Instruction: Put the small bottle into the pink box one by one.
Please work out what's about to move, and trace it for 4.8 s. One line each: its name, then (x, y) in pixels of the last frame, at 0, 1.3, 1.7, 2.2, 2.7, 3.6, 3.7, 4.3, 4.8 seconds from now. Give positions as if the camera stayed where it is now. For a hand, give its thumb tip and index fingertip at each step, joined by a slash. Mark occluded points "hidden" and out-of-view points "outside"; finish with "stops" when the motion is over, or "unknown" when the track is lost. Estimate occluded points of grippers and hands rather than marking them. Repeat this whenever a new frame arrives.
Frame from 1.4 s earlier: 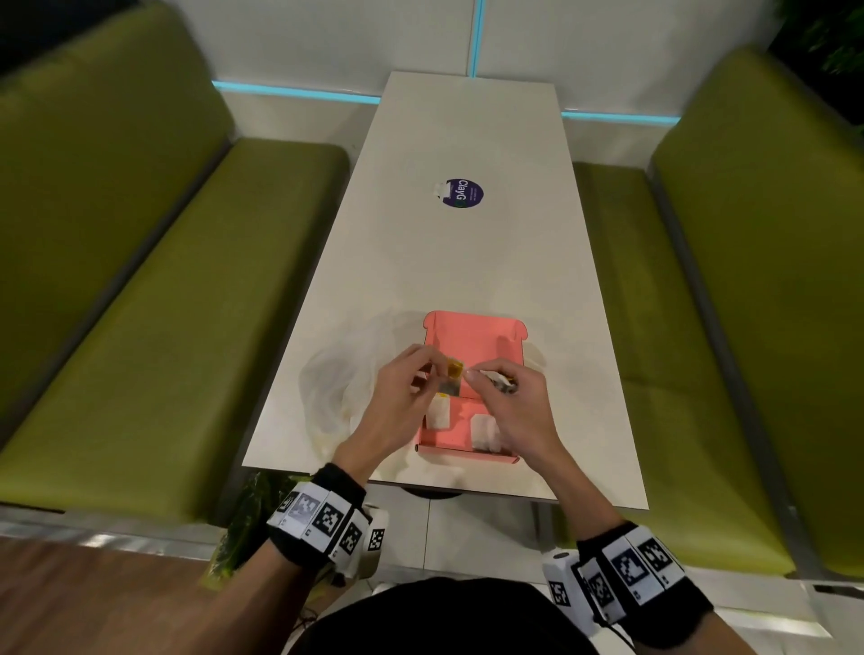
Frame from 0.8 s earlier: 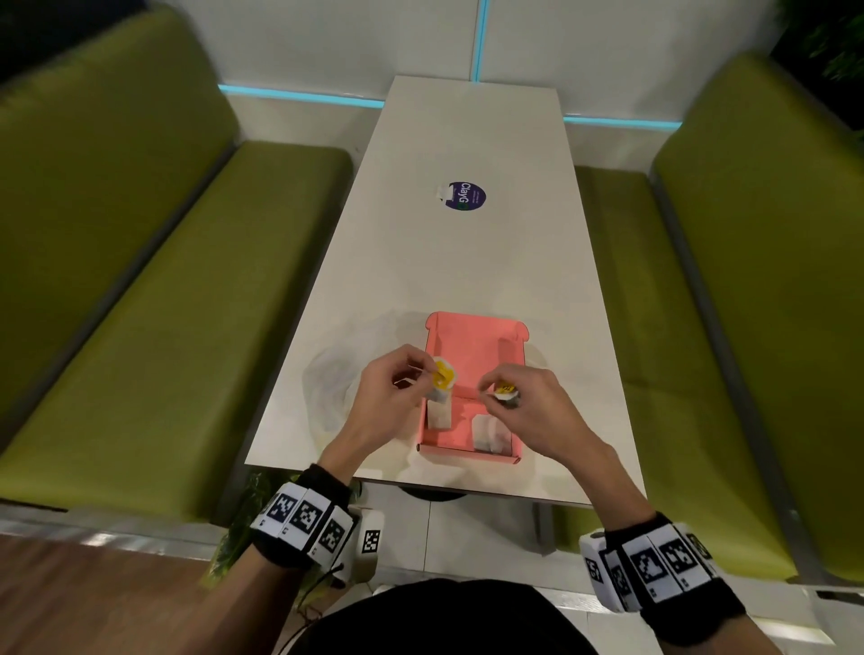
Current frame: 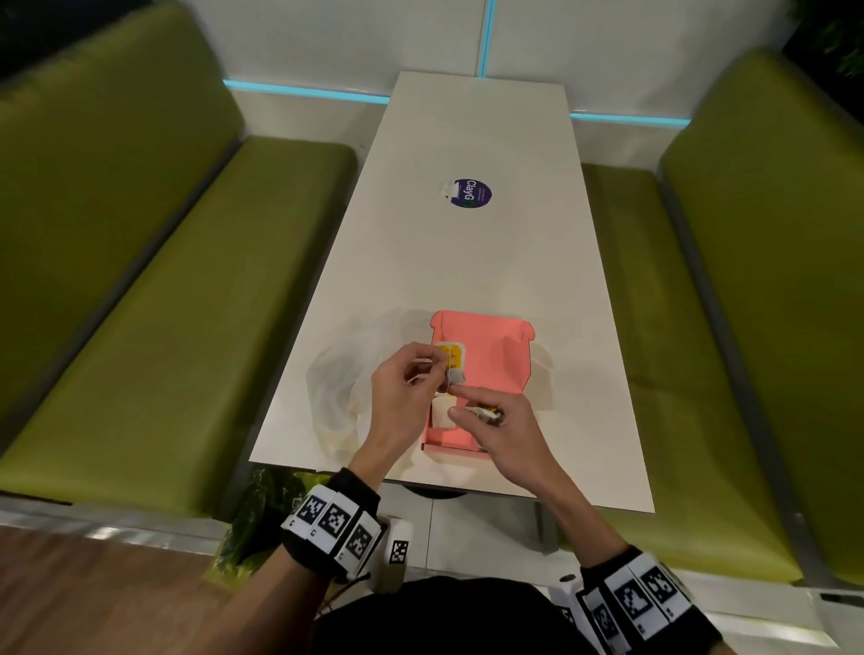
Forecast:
tea bag with yellow tag: (454, 365) (441, 403) (439, 405) (438, 403) (442, 397) (442, 397) hidden hidden hidden
white tea bag: (486, 431) (486, 431) (486, 431) (486, 431) (486, 431) (482, 427) (481, 409) (490, 365) (492, 377)
bunch of tea bags: (490, 413) (461, 416) (458, 403) (459, 413) (492, 401) (498, 407) (504, 404) (552, 377) (525, 362)
left hand: (437, 366)/(443, 363) (452, 454)/(452, 443) (467, 465)/(454, 442) (470, 465)/(454, 439) (469, 463)/(451, 445) (474, 432)/(468, 418) (478, 415)/(477, 390) (479, 357)/(484, 355) (487, 367)/(486, 367)
right hand: (452, 409)/(447, 385) (443, 426)/(435, 429) (447, 407)/(446, 412) (446, 413)/(439, 410) (481, 404)/(471, 406) (492, 409)/(491, 404) (494, 407)/(497, 405) (522, 376)/(516, 366) (496, 360)/(498, 367)

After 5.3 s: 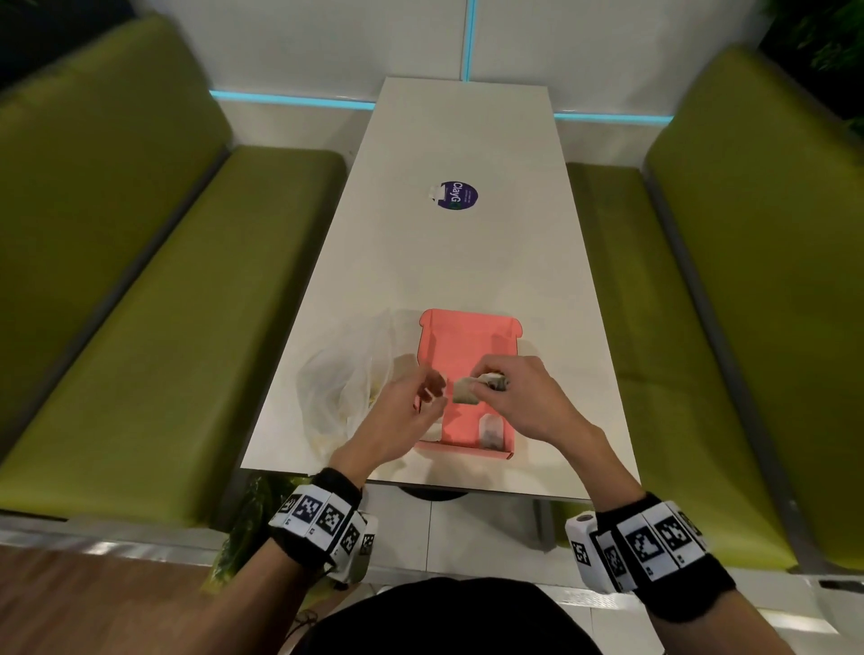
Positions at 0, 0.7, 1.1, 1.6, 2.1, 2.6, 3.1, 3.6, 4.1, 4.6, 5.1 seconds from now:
white tea bag: (466, 392) (432, 409) (434, 409) (427, 411) (420, 412) (424, 404) (426, 417) stops
white tea bag: (491, 431) hidden hidden hidden hidden hidden hidden (488, 433) (483, 433) (473, 381) (472, 370)
bunch of tea bags: (493, 381) (455, 425) (460, 410) (449, 411) (445, 403) (449, 429) (468, 411) (489, 417) (490, 412) (514, 363) (507, 372)
left hand: (444, 397)/(445, 391) (437, 439)/(425, 441) (434, 443)/(427, 442) (425, 423)/(427, 414) (447, 450)/(428, 453) (447, 449)/(427, 453) (450, 453)/(427, 452) (447, 453)/(435, 436) (446, 435)/(437, 429) (475, 366)/(474, 371) (466, 359)/(468, 358)
right hand: (468, 381)/(470, 387) (443, 433)/(440, 433) (441, 414)/(440, 417) (435, 420)/(420, 412) (436, 406)/(437, 418) (441, 432)/(423, 419) (457, 415)/(441, 407) (502, 417)/(500, 412) (485, 417)/(487, 409) (483, 362)/(486, 366) (471, 370)/(467, 359)

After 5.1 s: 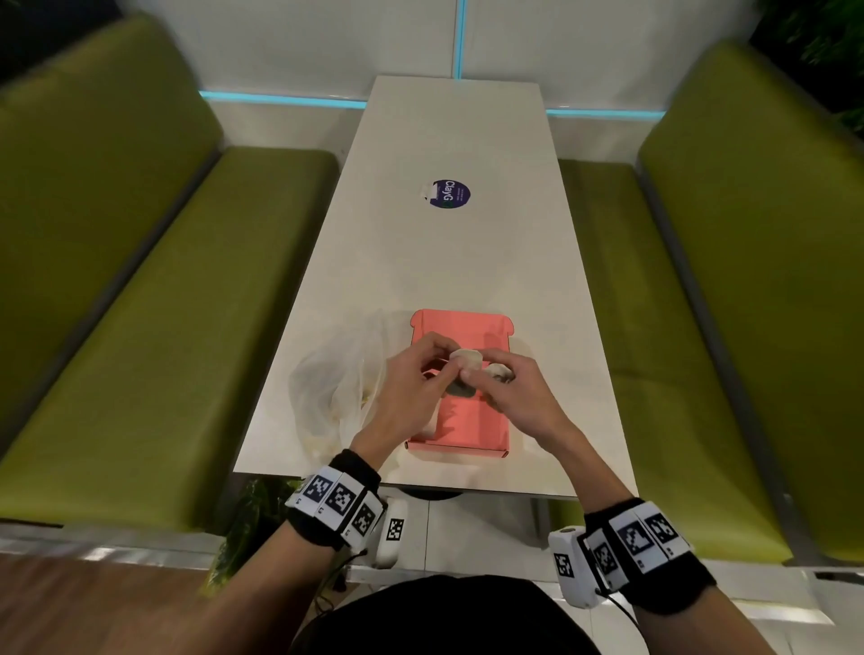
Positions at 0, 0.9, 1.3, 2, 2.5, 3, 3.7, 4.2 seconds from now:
white tea bag: (463, 370) (459, 351) (442, 344) (437, 357) (459, 366) (450, 376) (429, 410) (420, 410)
bunch of tea bags: (498, 371) (468, 382) (466, 388) (491, 360) (492, 357) (497, 365) (454, 394) (435, 413)
left hand: (457, 359)/(459, 358) (443, 341)/(449, 338) (431, 339)/(431, 331) (432, 372)/(446, 338) (447, 379)/(458, 359) (439, 383)/(451, 364) (414, 415)/(414, 402) (431, 456)/(434, 440)
right hand: (463, 370)/(458, 359) (432, 381)/(437, 357) (436, 376)/(426, 389) (458, 361)/(457, 366) (466, 368)/(487, 385) (461, 361)/(453, 347) (442, 400)/(450, 411) (420, 424)/(419, 430)

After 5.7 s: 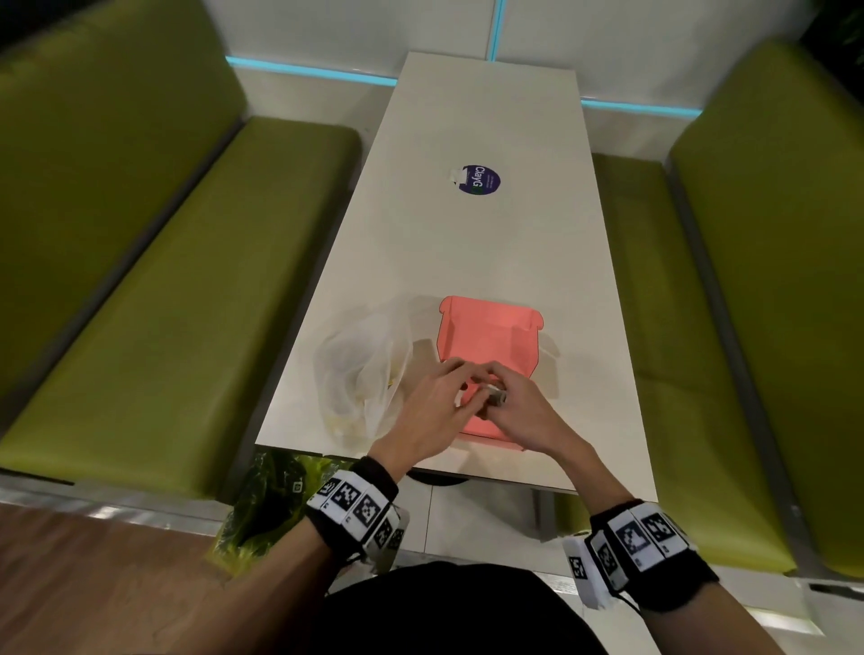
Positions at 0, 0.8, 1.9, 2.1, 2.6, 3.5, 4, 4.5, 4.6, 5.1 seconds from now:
tea bag with yellow tag: (470, 393) (485, 376) (465, 375) (456, 372) (456, 366) (452, 374) (451, 357) stops
bunch of tea bags: (495, 396) (542, 409) (517, 388) (526, 399) (502, 386) (498, 388) (498, 404) (499, 397) (500, 392) (491, 401)
left hand: (486, 388)/(487, 381) (467, 363)/(480, 362) (455, 367)/(453, 364) (442, 364)/(449, 365) (457, 366)/(456, 356) (444, 371)/(453, 367) (439, 354)/(445, 351) (441, 351)/(447, 347) stops
right hand: (477, 407)/(467, 381) (521, 376)/(514, 366) (482, 375)/(482, 379) (492, 390)/(494, 396) (467, 370)/(465, 371) (469, 379)/(467, 383) (463, 395)/(453, 389) (466, 388)/(460, 382) (472, 386)/(464, 377) (458, 396)/(454, 390)

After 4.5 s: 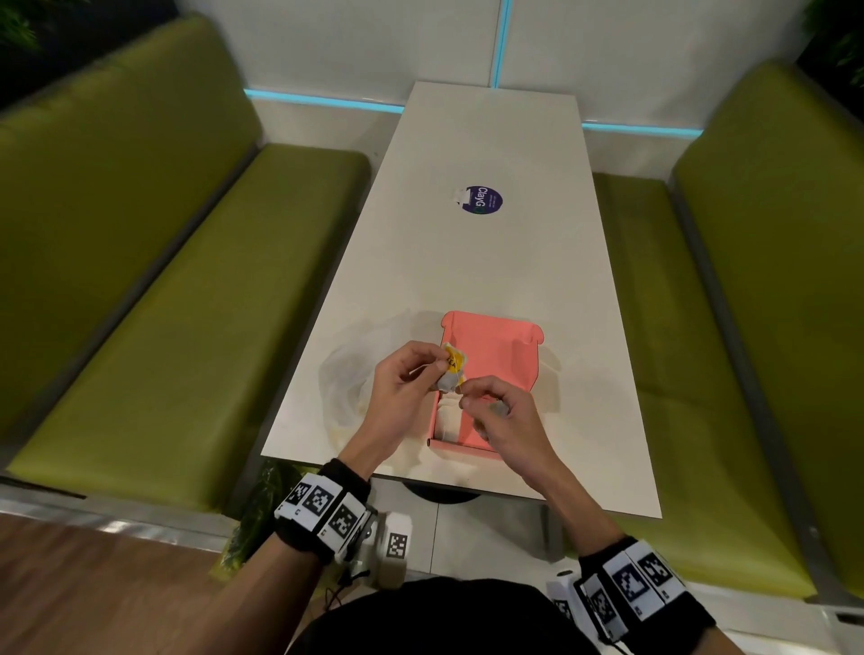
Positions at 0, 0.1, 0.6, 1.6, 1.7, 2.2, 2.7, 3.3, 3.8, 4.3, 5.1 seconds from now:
tea bag with yellow tag: (451, 369) (448, 369) (454, 368) (453, 377) (457, 380) (463, 396) (453, 419) (449, 416) (447, 414) hidden hidden
white tea bag: hidden hidden hidden hidden hidden hidden hidden hidden hidden (493, 403) (489, 385)
bunch of tea bags: (497, 409) (498, 404) (489, 412) (511, 388) (505, 384) (503, 380) hidden hidden hidden (513, 407) (537, 396)
left hand: (440, 363)/(445, 360) (439, 364)/(446, 360) (441, 364)/(450, 360) (440, 367)/(436, 362) (450, 370)/(444, 366) (468, 397)/(464, 389) (427, 415)/(427, 405) (462, 456)/(455, 440) (461, 456)/(452, 444) (493, 412)/(497, 392) (476, 385)/(481, 390)
right hand: (464, 400)/(458, 394) (470, 398)/(463, 389) (456, 407)/(452, 401) (474, 378)/(473, 359) (464, 373)/(464, 367) (471, 380)/(473, 391) (460, 406)/(458, 411) (455, 405)/(456, 405) (457, 417)/(447, 426) (505, 377)/(490, 372) (502, 384)/(504, 366)

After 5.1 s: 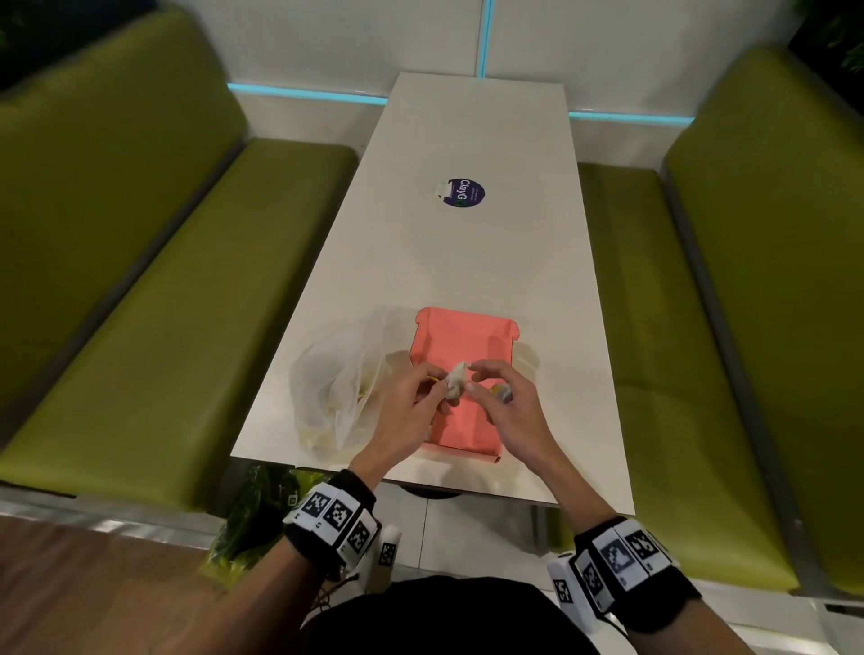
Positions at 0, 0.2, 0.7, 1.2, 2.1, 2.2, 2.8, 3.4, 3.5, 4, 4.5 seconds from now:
white tea bag: (455, 382) (470, 394) (468, 379) (462, 376) (446, 402) (447, 399) (447, 386) hidden hidden hidden hidden
white tea bag: hidden hidden hidden hidden hidden hidden hidden (484, 373) (481, 372) (451, 373) (458, 376)
bunch of tea bags: (502, 393) (510, 392) (507, 395) (502, 364) hidden hidden hidden hidden hidden hidden (487, 396)
left hand: (442, 383)/(447, 388) (454, 393)/(467, 401) (464, 366)/(468, 379) (456, 384)/(459, 393) (465, 452)/(461, 440) (469, 452)/(461, 440) (482, 440)/(462, 415) (484, 379)/(480, 363) (481, 378)/(481, 362) (434, 367)/(437, 368) (442, 372)/(449, 371)
right hand: (467, 381)/(469, 363) (478, 383)/(479, 387) (473, 391)/(483, 371) (473, 362)/(471, 366) (452, 388)/(457, 391) (453, 383)/(458, 386) (445, 371)/(453, 370) (513, 334)/(475, 339) (502, 338)/(473, 338) (468, 369)/(462, 356) (489, 368)/(478, 381)

